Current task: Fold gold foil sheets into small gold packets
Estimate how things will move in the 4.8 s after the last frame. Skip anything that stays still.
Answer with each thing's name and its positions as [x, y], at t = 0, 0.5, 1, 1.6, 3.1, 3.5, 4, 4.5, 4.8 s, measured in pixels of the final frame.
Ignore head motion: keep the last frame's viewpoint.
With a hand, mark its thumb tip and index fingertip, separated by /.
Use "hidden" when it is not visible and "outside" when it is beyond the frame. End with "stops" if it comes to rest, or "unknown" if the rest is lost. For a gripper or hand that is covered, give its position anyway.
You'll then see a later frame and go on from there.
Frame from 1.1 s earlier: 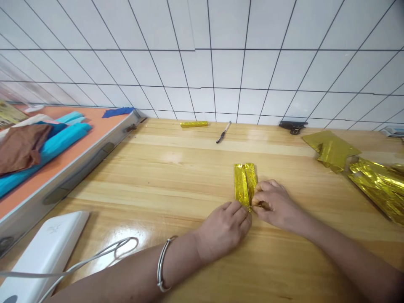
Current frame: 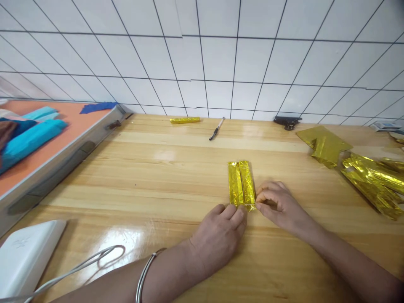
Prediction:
left hand: [238, 231]/[242, 224] [237, 231]/[245, 218] [239, 230]/[249, 218] [238, 232]/[248, 219] [233, 234]/[241, 213] [216, 214]/[231, 206] [225, 223]/[236, 215] [228, 229]/[238, 217] [235, 237]/[249, 219]
right hand: [258, 204]/[259, 207] [259, 205]/[260, 209] [259, 207]/[260, 210] [257, 240]/[247, 215] [252, 231]/[244, 212] [252, 233]/[243, 212] [252, 232]/[242, 214] [253, 234]/[242, 215] [256, 234]/[247, 218]

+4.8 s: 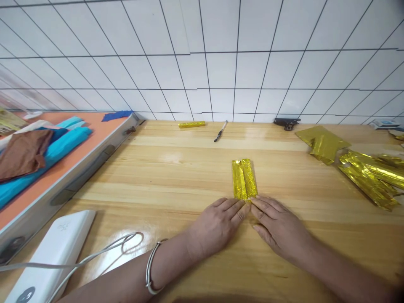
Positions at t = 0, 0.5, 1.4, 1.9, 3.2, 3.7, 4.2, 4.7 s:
folded gold foil sheet: [244, 181] [245, 181] [245, 182] [252, 184] [260, 194] [263, 194] [262, 194] [264, 200]
left hand: [239, 223]/[251, 208] [243, 221]/[246, 216] [248, 225]/[250, 216] [253, 231]/[248, 206] [246, 209]/[243, 210] [248, 211]/[244, 209] [248, 211]/[244, 209] [234, 194]/[239, 190]
right hand: [258, 222]/[249, 208] [272, 210]/[260, 196] [264, 219]/[255, 205] [262, 228]/[253, 214] [287, 194]/[278, 187] [290, 190]/[282, 178] [283, 191]/[277, 171] [284, 196]/[275, 193]

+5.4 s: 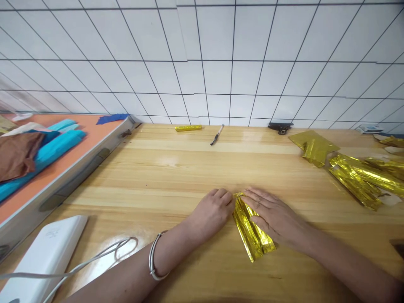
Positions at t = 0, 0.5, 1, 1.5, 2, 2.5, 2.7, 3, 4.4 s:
folded gold foil sheet: [252, 227] [240, 213] stops
left hand: [232, 210]/[232, 208] [224, 197]/[235, 189] [217, 199]/[230, 186] [229, 198]/[233, 184] [223, 195]/[228, 184] [222, 195]/[228, 186] [219, 198]/[228, 188] [218, 197]/[227, 185] [226, 243]/[237, 229]
right hand: [254, 216]/[243, 198] [250, 206]/[240, 188] [249, 200]/[239, 186] [241, 197]/[235, 182] [249, 197]/[242, 184] [249, 196]/[241, 183] [248, 197]/[242, 183] [248, 197]/[242, 182] [257, 243]/[245, 220]

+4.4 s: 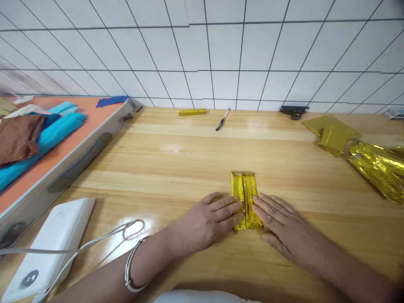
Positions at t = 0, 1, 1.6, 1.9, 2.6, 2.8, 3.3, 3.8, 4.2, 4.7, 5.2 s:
left hand: [233, 230]/[245, 217] [231, 230]/[238, 224] [234, 224]/[238, 224] [234, 217]/[238, 219] [236, 218]/[239, 219] [245, 235]/[251, 230] [238, 230]/[254, 221] [235, 219]/[240, 220] [236, 213]/[239, 218] [235, 218]/[237, 217] [237, 220]/[240, 220]
right hand: [264, 232]/[252, 208] [267, 229]/[258, 227] [262, 228]/[256, 227] [262, 221]/[259, 225] [262, 221]/[260, 223] [262, 221]/[261, 224] [264, 225]/[260, 218] [261, 223]/[255, 222] [261, 217]/[257, 219] [262, 221]/[258, 220] [246, 228]/[240, 224]

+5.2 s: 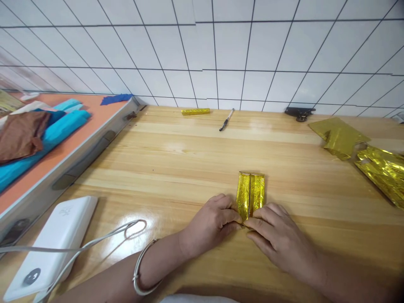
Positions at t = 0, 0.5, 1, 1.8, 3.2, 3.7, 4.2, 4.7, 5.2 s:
left hand: [242, 224]/[244, 224] [237, 223]/[241, 225] [236, 220]/[240, 223] [232, 219]/[232, 221] [239, 246]/[244, 237] [240, 248]/[251, 234] [239, 252]/[251, 237] [238, 253]/[246, 241] [237, 254]/[247, 240]
right hand: [251, 233]/[244, 228] [250, 227]/[248, 231] [248, 225]/[247, 229] [248, 222]/[248, 227] [265, 231]/[259, 219] [265, 228]/[266, 231] [261, 230]/[259, 228] [254, 229]/[252, 230] [254, 226]/[254, 231]

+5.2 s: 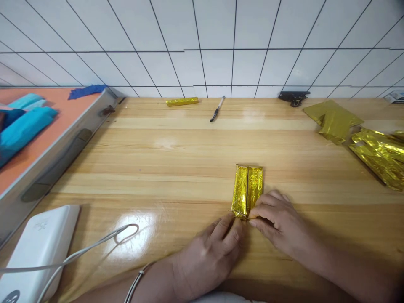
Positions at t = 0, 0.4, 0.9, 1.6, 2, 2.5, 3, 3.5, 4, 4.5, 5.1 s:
left hand: [235, 249]/[245, 233] [237, 248]/[245, 231] [237, 250]/[247, 230] [238, 245]/[247, 226] [239, 244]/[245, 229] [239, 245]/[245, 229] [240, 245]/[249, 225] [241, 242]/[247, 228] [239, 244]/[248, 227] [227, 242]/[243, 229] [228, 233]/[243, 218]
right hand: [251, 220]/[252, 224] [253, 215]/[254, 223] [255, 215]/[254, 223] [254, 212]/[253, 216] [254, 212]/[253, 216] [268, 218]/[266, 219] [266, 218]/[268, 224] [267, 220]/[270, 225] [260, 243]/[252, 221] [265, 248]/[257, 220] [265, 246]/[257, 219]

